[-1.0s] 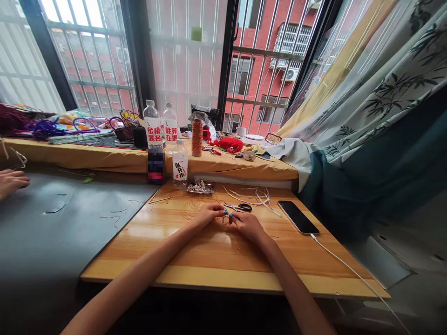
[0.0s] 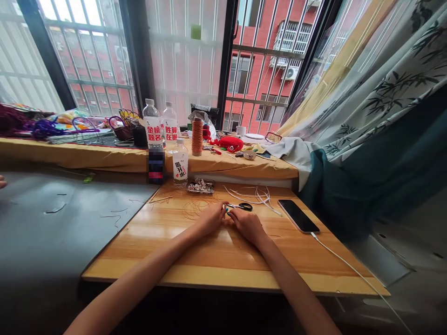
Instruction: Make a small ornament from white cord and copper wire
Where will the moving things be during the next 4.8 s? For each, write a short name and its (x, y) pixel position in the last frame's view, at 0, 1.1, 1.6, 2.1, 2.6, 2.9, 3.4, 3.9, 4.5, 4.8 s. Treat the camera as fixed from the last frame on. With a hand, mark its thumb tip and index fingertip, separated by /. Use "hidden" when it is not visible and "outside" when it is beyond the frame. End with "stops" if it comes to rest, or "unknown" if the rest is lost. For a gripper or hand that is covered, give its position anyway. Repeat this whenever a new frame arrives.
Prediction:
left hand: (225, 209)/(229, 204) (230, 214)/(228, 213) (227, 211)/(227, 215) (227, 206)/(225, 209) stops
right hand: (231, 214)/(230, 217) (232, 207)/(233, 210) (230, 208)/(231, 209) (231, 209)/(233, 212) (234, 209)/(239, 207) (235, 209)/(236, 206) (233, 209)/(234, 207) (234, 207)/(235, 206) (235, 204)/(233, 208) (230, 210)/(232, 210)

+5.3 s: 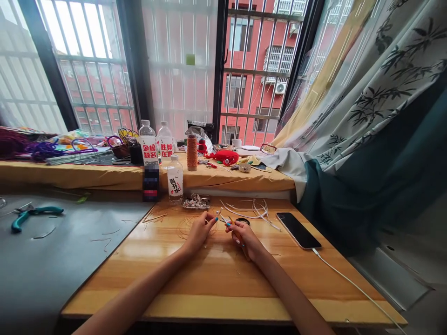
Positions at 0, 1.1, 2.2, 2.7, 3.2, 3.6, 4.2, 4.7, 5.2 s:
left hand: (217, 219)/(216, 222) (218, 221)/(218, 220) (221, 227)/(222, 227) (221, 231)/(223, 231) (223, 232)/(224, 231) (224, 230)/(224, 230) (224, 230)/(225, 229) (223, 227)/(223, 230) (222, 225)/(219, 227)
right hand: (228, 225)/(227, 226) (227, 227)/(224, 225) (227, 230)/(224, 229) (228, 232)/(227, 234) (229, 231)/(226, 232) (229, 231)/(226, 234) (231, 234)/(226, 236) (227, 229)/(226, 232) (228, 233)/(223, 230)

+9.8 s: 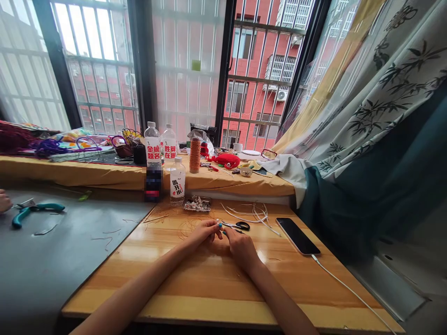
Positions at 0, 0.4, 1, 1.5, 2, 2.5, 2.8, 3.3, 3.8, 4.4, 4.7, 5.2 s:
left hand: (222, 225)/(221, 231) (221, 224)/(219, 232) (220, 221)/(221, 228) (220, 222)/(218, 231) (221, 221)/(217, 228) (220, 220)/(217, 227) (220, 220)/(217, 227) (219, 220)/(216, 226) (219, 220)/(216, 226) (220, 220)/(221, 221) (221, 222)/(220, 225) (215, 217)/(213, 221)
right hand: (228, 236)/(222, 233) (229, 233)/(223, 231) (228, 231)/(222, 228) (226, 233)/(222, 229) (225, 232)/(222, 227) (226, 233)/(222, 232) (224, 233)/(222, 230) (225, 232)/(220, 232) (225, 231)/(219, 238) (229, 230)/(225, 236) (227, 230)/(223, 236) (230, 225)/(228, 226)

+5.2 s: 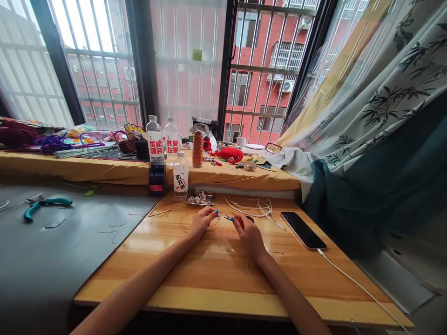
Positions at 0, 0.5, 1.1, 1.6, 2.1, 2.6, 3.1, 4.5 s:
small white cord ornament with copper wire: (220, 216) (225, 218) (226, 219) (226, 220) (228, 221) (227, 226) (228, 226) (222, 225)
slim yellow craft tool: (235, 221) (237, 217) hidden hidden hidden hidden hidden (245, 222)
left hand: (220, 211)/(217, 216) (225, 220)/(223, 226) (225, 218)/(223, 225) (226, 219)/(225, 225) (226, 219)/(228, 222) (227, 229)/(229, 228) (226, 225)/(228, 227) (222, 223)/(226, 220)
right hand: (235, 220)/(233, 221) (233, 221)/(231, 217) (231, 221)/(227, 219) (230, 222)/(227, 225) (230, 224)/(228, 228) (230, 227)/(228, 228) (231, 229)/(228, 228) (246, 217)/(244, 209)

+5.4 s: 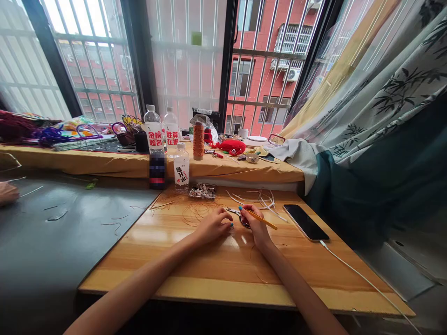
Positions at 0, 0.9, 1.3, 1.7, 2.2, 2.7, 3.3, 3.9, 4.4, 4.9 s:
small white cord ornament with copper wire: (231, 226) (229, 224) (230, 223) (230, 224) (230, 225) (231, 223) (229, 220) (227, 218) stops
slim yellow craft tool: (260, 219) (261, 216) (254, 217) (252, 217) (250, 218) (248, 220) (248, 224) (250, 221) (253, 219) (249, 223)
left hand: (230, 225)/(233, 222) (227, 222)/(226, 221) (229, 223)/(230, 226) (229, 225)/(230, 228) (228, 224)/(229, 227) (229, 226)/(231, 228) (225, 220)/(231, 216) (224, 219)/(225, 220) stops
right hand: (241, 208)/(243, 210) (243, 210)/(240, 210) (236, 212)/(234, 217) (235, 215)/(235, 217) (235, 217)/(235, 218) (234, 217)/(234, 219) (233, 217)/(232, 218) (233, 213)/(234, 214) stops

